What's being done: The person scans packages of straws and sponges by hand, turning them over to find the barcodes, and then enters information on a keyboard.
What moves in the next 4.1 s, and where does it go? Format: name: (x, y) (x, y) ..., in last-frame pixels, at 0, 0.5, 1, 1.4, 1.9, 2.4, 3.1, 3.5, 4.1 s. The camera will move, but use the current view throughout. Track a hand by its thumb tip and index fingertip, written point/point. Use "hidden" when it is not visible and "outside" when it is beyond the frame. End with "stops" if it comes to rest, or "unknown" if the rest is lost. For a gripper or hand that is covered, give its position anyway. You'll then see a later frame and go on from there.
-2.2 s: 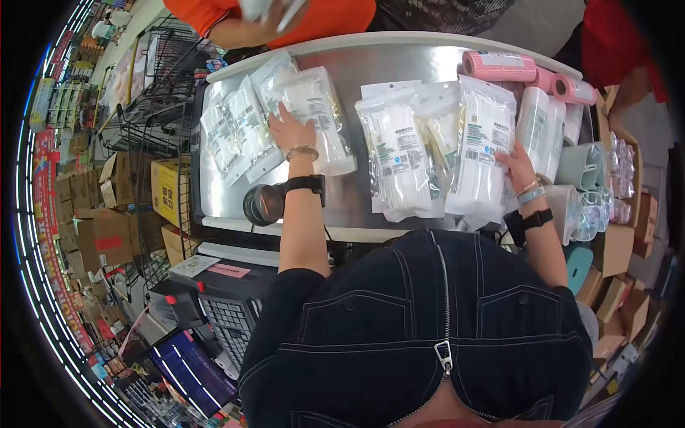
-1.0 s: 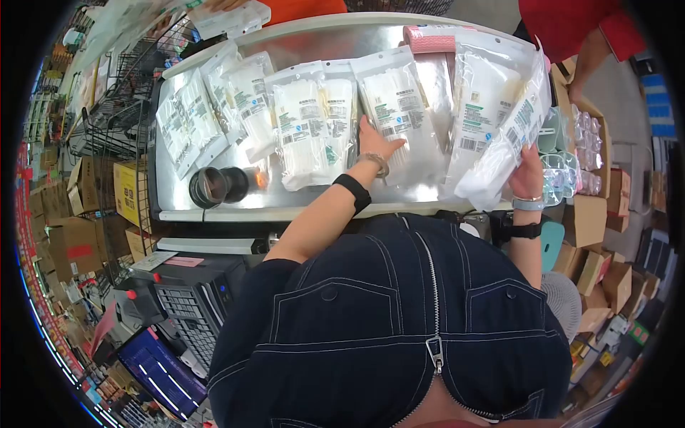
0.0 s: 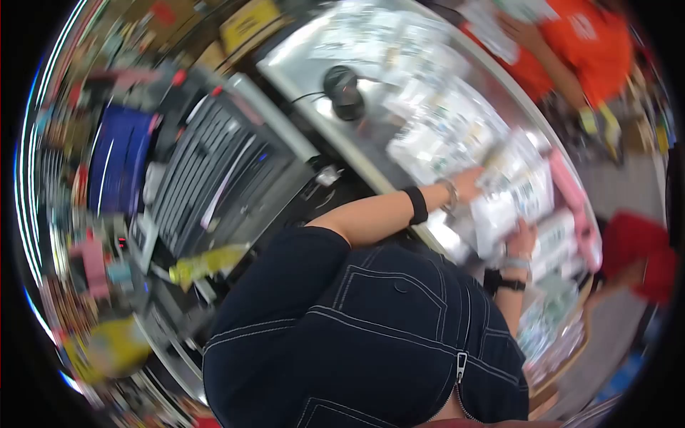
bunch of white straw packs: (516, 203) (490, 192) (498, 179) (498, 179) (498, 179) (498, 179) (495, 211) (498, 200) (529, 211)
stack of white straw packs: (444, 139) (444, 139) (444, 139) (444, 139) (444, 139) (444, 139) (444, 139) (444, 139) (513, 170)
left hand: (480, 192)/(481, 170) (213, 139)/(211, 125) (199, 159)/(196, 145) (213, 148)/(200, 136) (270, 128)/(264, 109) (436, 93)/(412, 72) (404, 84)/(390, 80) (422, 108)/(400, 100) (503, 168)/(499, 154)
right hand: (519, 219)/(530, 217) (495, 203)/(510, 184) (430, 183)/(435, 161) (417, 179)/(419, 158) (441, 185)/(447, 166) (507, 248)/(519, 242) (485, 239)/(500, 246) (490, 216)/(508, 233) (531, 235)/(546, 236)

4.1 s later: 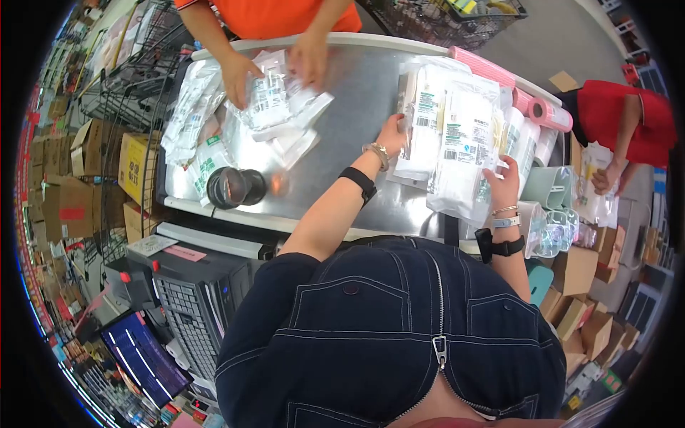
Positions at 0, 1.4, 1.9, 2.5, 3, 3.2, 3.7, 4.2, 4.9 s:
bunch of white straw packs: (467, 150) (501, 156) (501, 156) (501, 156) (501, 156) (501, 156) (501, 156) hidden hidden
green-labelled straw pack: hidden (275, 102) (275, 102) (285, 109) (304, 136) (295, 147) (260, 160) (374, 104) (348, 130)
left hand: (414, 129)/(403, 115) (331, 157)/(326, 145) (288, 129)/(259, 128) (280, 136)/(276, 137) (296, 187)/(294, 182) (289, 198)/(281, 186) (260, 241)/(255, 232) (304, 224)/(303, 214) (306, 255)/(307, 243)
right hand: (485, 170)/(500, 158) (413, 183)/(414, 156) (346, 197)/(338, 177) (344, 166)/(341, 153) (322, 161)/(317, 147) (311, 168)/(307, 156) (278, 189)/(285, 176) (380, 106)/(381, 108) (357, 137)/(358, 141)

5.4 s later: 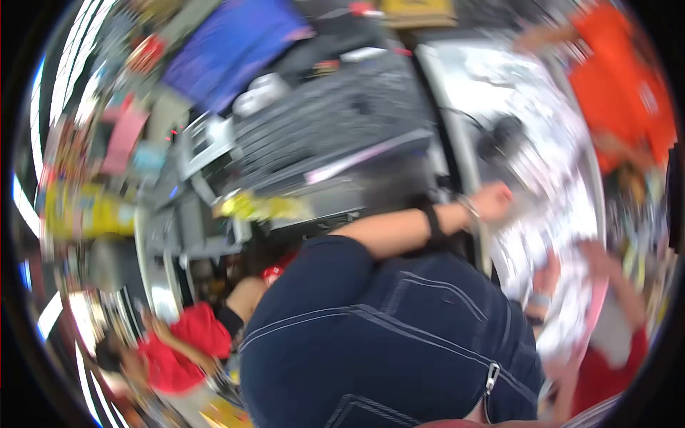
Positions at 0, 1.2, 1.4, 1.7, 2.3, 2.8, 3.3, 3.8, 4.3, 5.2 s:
green-labelled straw pack: hidden (594, 270) (592, 268) (577, 261) (587, 258) (601, 247) (597, 255) (578, 237) (570, 240) (572, 266)
green-labelled straw pack: hidden (569, 226) (571, 225) (575, 249) (576, 252) (588, 245) (583, 258) (565, 234) (556, 234) (554, 247)
clear straw pack with barcode: hidden hidden hidden hidden (539, 138) (542, 144) (539, 203) (540, 213) (541, 220) (547, 231)
left hand: (506, 205)/(508, 201) (559, 219)/(567, 210) (561, 218)/(568, 206) (565, 255)/(570, 251) (540, 135)/(530, 144) (540, 154)/(538, 153) (532, 202)/(528, 204) (535, 206)/(525, 208) (543, 215)/(532, 213) (559, 203)/(570, 194)
right hand: (548, 251)/(549, 240) (587, 292)/(590, 274) (585, 289)/(587, 271) (570, 280)/(572, 265) (572, 279)/(575, 271) (585, 271)/(589, 263) (583, 278)/(585, 270) (573, 260)/(571, 246) (565, 256)/(564, 246) (562, 282)/(561, 270)

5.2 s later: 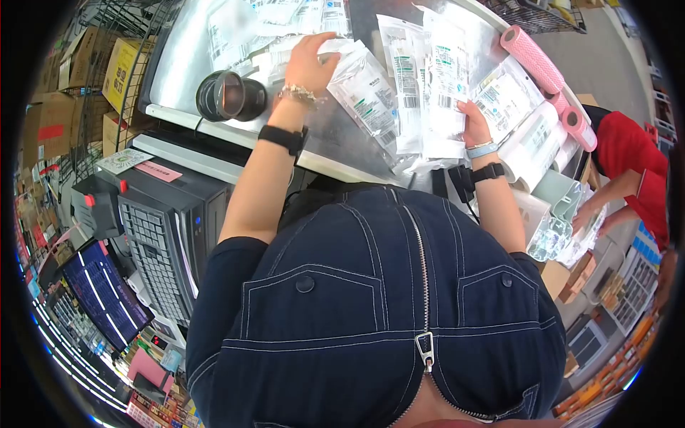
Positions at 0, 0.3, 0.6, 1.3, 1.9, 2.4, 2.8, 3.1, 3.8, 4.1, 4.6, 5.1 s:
green-labelled straw pack: (447, 80) (426, 90) (427, 100) (491, 84) (466, 71) (466, 71) hidden hidden hidden hidden hidden hidden
green-labelled straw pack: (407, 83) (404, 84) (402, 88) (439, 86) (436, 90) hidden hidden hidden hidden hidden hidden hidden
clear straw pack with barcode: (366, 94) (362, 92) (387, 92) (416, 86) (410, 87) stops
bunch of clear straw packs: hidden hidden hidden (316, 13) outside outside (417, 23) (492, 46) (501, 88) (501, 91) (493, 100) (499, 110)
pair of clear straw packs: hidden hidden hidden hidden hidden outside outside (357, 11) (346, 24) (357, 40) (422, 58) (442, 85)
small stack of straw packs: hidden hidden hidden hidden (263, 5) (263, 5) (263, 5) (263, 5) (263, 5) (263, 5) (263, 5) (356, 21)
left hand: (342, 56)/(340, 34) (363, 113)/(335, 105) (383, 97)/(386, 93) (407, 94)/(398, 77) (309, 4)/outside (363, 34)/(322, 13) (347, 28)/(323, 20) (365, 33)/(327, 11) (343, 37)/(324, 28) (347, 49)/(328, 38) (431, 82)/(423, 57) (366, 40)/(336, 13)
right hand: (458, 104)/(445, 91) (440, 107)/(431, 98) (434, 117)/(420, 108) (493, 109)/(485, 91) (479, 103)/(498, 83) (356, 26)/(370, 19) (403, 28)/(406, 19) (482, 61)/(485, 43) (508, 116)/(512, 93) (509, 119)/(515, 96) (513, 135)/(507, 108) (516, 124)/(509, 116)

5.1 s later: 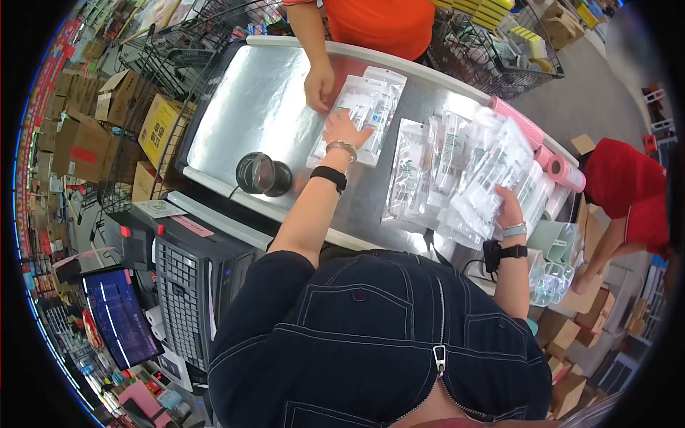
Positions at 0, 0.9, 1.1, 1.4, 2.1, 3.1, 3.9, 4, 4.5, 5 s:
small stack of straw packs: (362, 116) (376, 147) stops
pack of yellow sponges: hidden hidden hidden hidden hidden (296, 125) (315, 79) (321, 77) (330, 158) (341, 241)
left hand: (370, 132)/(346, 109) (279, 211)/(276, 202) (178, 280)/(168, 270) (172, 277)/(157, 264) (192, 276)/(183, 273) (305, 237)/(301, 223) (322, 100)/(286, 95) (317, 96)/(295, 94) (325, 177)/(362, 177) (308, 207)/(342, 192)
right hand: (497, 186)/(492, 181) (453, 189)/(458, 155) (419, 215)/(412, 190) (392, 231)/(383, 209) (379, 233)/(371, 213) (443, 245)/(443, 224) unknown

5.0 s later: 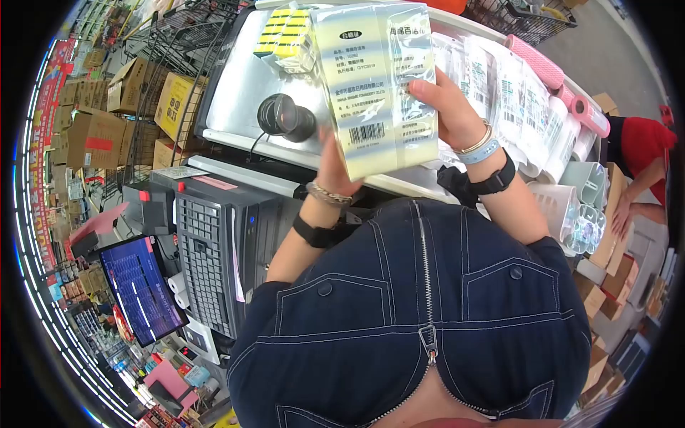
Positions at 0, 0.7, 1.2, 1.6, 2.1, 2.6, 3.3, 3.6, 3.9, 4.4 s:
pack of yellow sponges: (377, 91) (351, 119) (343, 179) (369, 187) (406, 136) (400, 139) (371, 148) (376, 158) (361, 124) (299, 108)
left hand: (335, 123)/(369, 109) (314, 126)/(365, 111) (347, 146)/(385, 152) (359, 127)/(403, 135) (352, 127)/(369, 114) (368, 132)/(369, 103) (341, 128)/(401, 133) (338, 138)/(391, 139) (315, 156)/(329, 153) (310, 178)/(315, 170)
right hand: (410, 85)/(389, 60) (393, 89)/(401, 66) (411, 143)/(392, 66) (396, 197)/(391, 76) (437, 64)/(441, 53) (447, 85)/(442, 56) (451, 82)/(422, 51) (449, 115)/(417, 74) (396, 98)/(416, 52) (310, 89)/(338, 55)

